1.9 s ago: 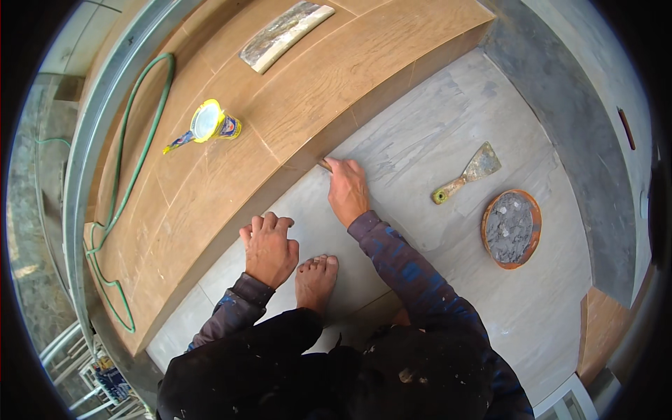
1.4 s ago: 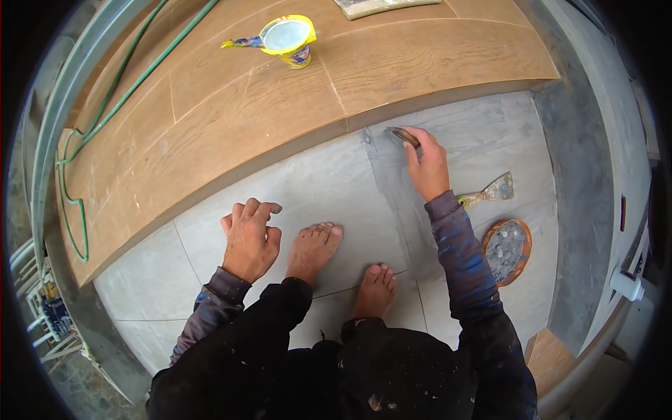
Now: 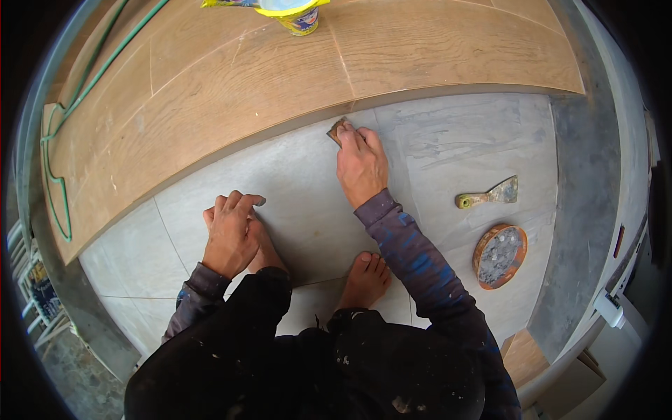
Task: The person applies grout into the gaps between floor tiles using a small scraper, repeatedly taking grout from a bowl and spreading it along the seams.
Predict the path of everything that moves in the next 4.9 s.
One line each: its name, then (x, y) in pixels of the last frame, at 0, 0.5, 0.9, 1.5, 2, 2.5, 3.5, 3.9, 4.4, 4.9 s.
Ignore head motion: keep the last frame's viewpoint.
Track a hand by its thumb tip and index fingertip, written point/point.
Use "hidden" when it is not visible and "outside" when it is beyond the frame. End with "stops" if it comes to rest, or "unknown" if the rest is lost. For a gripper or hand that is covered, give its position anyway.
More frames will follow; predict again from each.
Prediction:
small flat grout scraper: (338, 130) (356, 121) (354, 182) (452, 291) (423, 119) (362, 112) (320, 130) (356, 109) (290, 134) (296, 127)
right hand: (350, 146)/(347, 129) (355, 137)/(357, 121) (355, 192)/(358, 180) (449, 296)/(456, 291) (418, 130)/(425, 126) (351, 126)/(358, 118) (300, 147)/(306, 138) (352, 126)/(359, 119) (276, 147)/(282, 141) (282, 144)/(286, 138)

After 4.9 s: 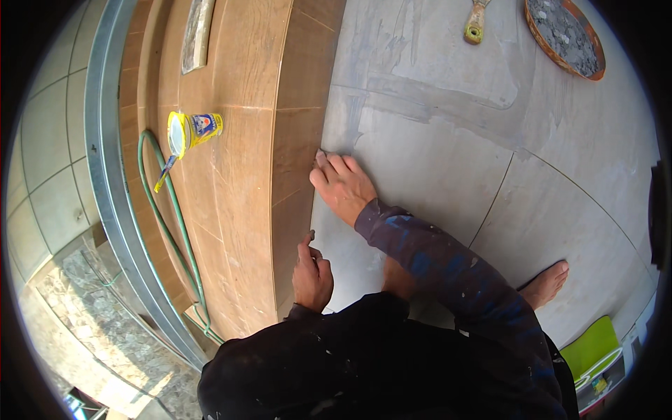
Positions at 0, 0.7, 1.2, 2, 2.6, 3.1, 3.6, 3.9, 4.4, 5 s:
small flat grout scraper: (319, 160) (326, 173) (351, 131) (317, 207) (324, 178) (323, 177) (328, 82) (319, 211) (354, 141) (348, 171)
left hand: (320, 261)/(311, 236) (312, 262)/(304, 238) (317, 252)/(312, 227) (313, 249)/(308, 224) (311, 252)/(305, 225) (310, 252)/(302, 223) (312, 249)/(304, 221) (311, 251)/(303, 222) (306, 277)/(294, 254) (315, 308)/(303, 288)
right hand: (326, 179)/(322, 173) (328, 199)/(323, 189) (361, 150)/(355, 142) (330, 203)/(327, 196) (329, 199)/(324, 189) (327, 197)/(325, 189) (341, 90)/(335, 83) (332, 212)/(326, 205) (368, 147)/(360, 141) (352, 179)/(341, 168)

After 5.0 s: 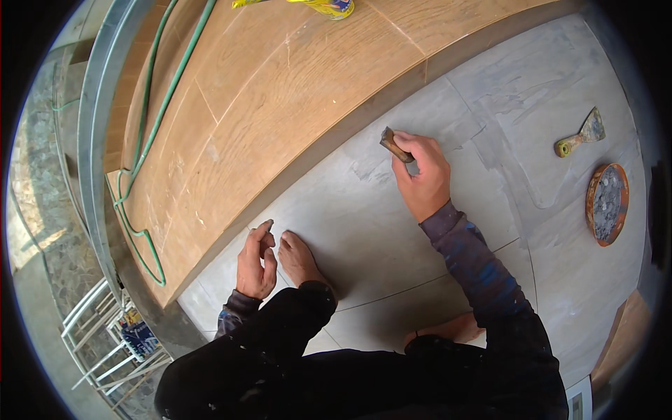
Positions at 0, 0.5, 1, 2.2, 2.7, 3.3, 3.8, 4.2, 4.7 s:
small flat grout scraper: (397, 146) (346, 149) (429, 133) (322, 161) (393, 169) (370, 187) (455, 126) (328, 186) (507, 252)
left hand: (264, 249)/(266, 222) (286, 247)/(297, 232) (278, 238)/(285, 223) (264, 228)/(272, 215) (269, 231)/(278, 216) (312, 228)/(323, 203) (308, 230)/(317, 205) (290, 225)/(298, 205) (296, 226)/(308, 209)
right hand: (393, 154)/(395, 139) (348, 163)/(350, 153) (426, 144)/(430, 135) (320, 176)/(322, 172) (402, 176)/(404, 168) (375, 200)/(376, 190) (452, 145)/(456, 127) (336, 200)/(335, 184) (497, 263)/(506, 254)

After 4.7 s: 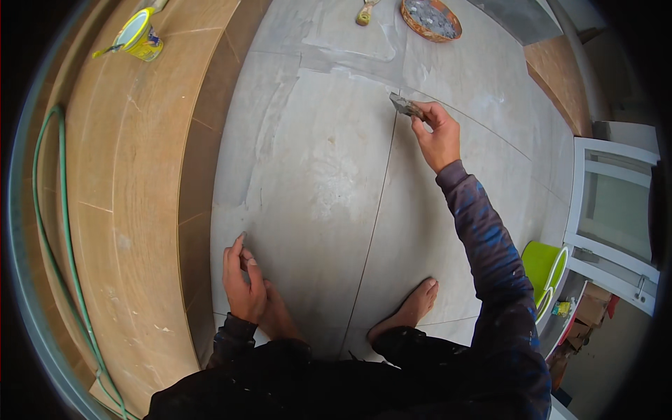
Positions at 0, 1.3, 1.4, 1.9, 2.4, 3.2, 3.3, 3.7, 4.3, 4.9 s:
small flat grout scraper: (406, 106) (389, 191) (381, 220) (392, 78) (380, 216) (386, 78) (378, 110) (379, 206) (373, 255) (444, 198)
left hand: (247, 264)/(241, 238) (247, 259)/(244, 230) (246, 260)/(243, 231) (251, 257)/(248, 228) (251, 258)/(243, 228) (254, 256)/(246, 227) (253, 256)/(244, 226) (262, 247)/(256, 217) (263, 246)/(259, 216) (305, 195)/(308, 163)
right hand: (411, 120)/(408, 108) (390, 211)/(383, 190) (389, 231)/(381, 211) (409, 90)/(397, 76) (398, 224)/(385, 206) (400, 90)/(388, 78) (395, 124)/(381, 110) (400, 219)/(389, 201) (395, 262)/(382, 244) (458, 194)/(446, 191)

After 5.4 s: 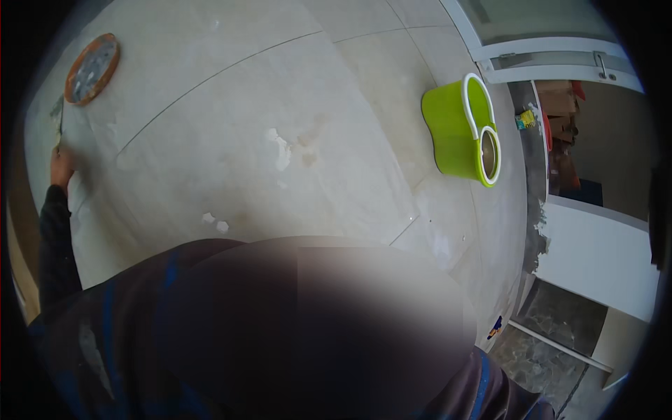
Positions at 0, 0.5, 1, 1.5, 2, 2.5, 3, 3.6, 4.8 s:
small flat grout scraper: (218, 171) (248, 100) (247, 107) (249, 171) (241, 184) (231, 216) (241, 203) (336, 36) (253, 67)
orange bowl of grout: (92, 69) (96, 73) (139, 134) (224, 196) stops
left hand: (94, 142)/(89, 124) (101, 97)/(88, 91) (151, 166)/(122, 161) (247, 249)/(220, 234) (257, 259)/(236, 247) (237, 242)/(224, 236) (238, 248)/(226, 242) (279, 251)/(274, 240) (282, 250)/(276, 239)
right hand: (269, 237)/(263, 219) (259, 103)/(252, 91) (256, 110)/(252, 100) (251, 174)/(243, 163) (250, 185)/(237, 174) (246, 218)/(228, 212) (243, 196)/(233, 194) (341, 45)/(338, 37) (259, 71)/(257, 68)

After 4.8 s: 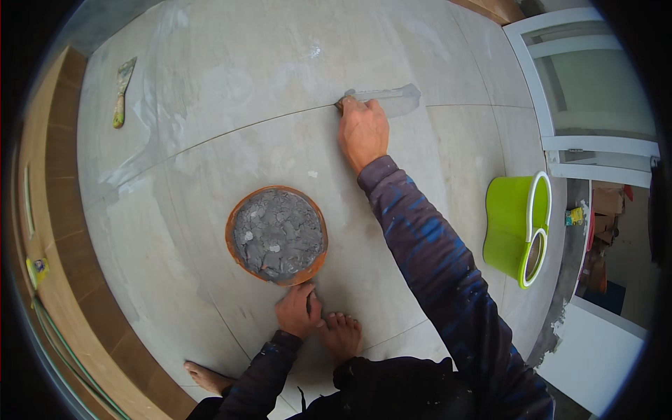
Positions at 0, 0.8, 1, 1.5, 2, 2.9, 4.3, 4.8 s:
small flat grout scraper: (342, 105) (391, 102) (426, 103) (441, 100) (392, 100) (380, 93) (230, 125) (173, 152)
left hand: (313, 298)/(311, 286) (313, 299)/(311, 289) (312, 298)/(312, 288) (313, 297)/(312, 288) (317, 296)/(315, 286) (318, 296)/(317, 285) (328, 296)/(326, 283) (323, 293)/(320, 282)
right hand: (348, 111)/(346, 107) (404, 109)/(401, 98) (424, 112)/(423, 101) (442, 106)/(442, 96) (396, 109)/(391, 98) (381, 102)/(378, 91) (236, 137)/(239, 134) (186, 150)/(178, 149)

